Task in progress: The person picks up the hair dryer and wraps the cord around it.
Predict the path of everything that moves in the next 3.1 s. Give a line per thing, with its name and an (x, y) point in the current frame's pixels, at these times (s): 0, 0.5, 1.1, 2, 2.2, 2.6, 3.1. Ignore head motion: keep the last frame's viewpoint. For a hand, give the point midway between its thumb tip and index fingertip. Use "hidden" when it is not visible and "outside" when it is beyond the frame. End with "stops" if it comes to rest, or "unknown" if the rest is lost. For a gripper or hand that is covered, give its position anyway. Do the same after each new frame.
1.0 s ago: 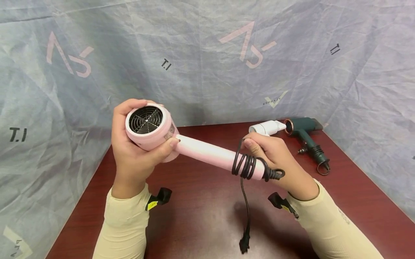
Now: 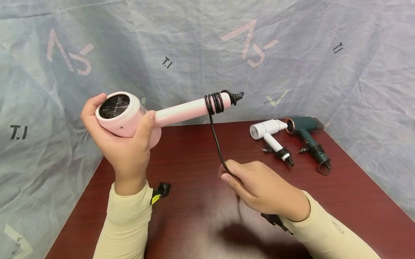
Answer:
pink hair dryer with black cord: (154, 119) (186, 134) (190, 148) (172, 133) (167, 130) (155, 123) hidden
left hand: (132, 104) (171, 114) (177, 125) (153, 109) (148, 107) (133, 106) unknown
right hand: (225, 180) (244, 161) (254, 142) (231, 158) (224, 156) (219, 167) unknown

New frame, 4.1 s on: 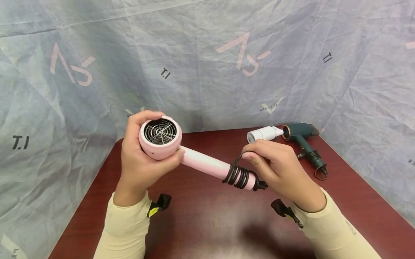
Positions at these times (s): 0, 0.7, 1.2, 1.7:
pink hair dryer with black cord: (184, 155) (174, 148) (165, 137) hidden
left hand: (170, 134) (156, 127) (146, 119) unknown
right hand: (243, 159) (238, 163) (230, 175) unknown

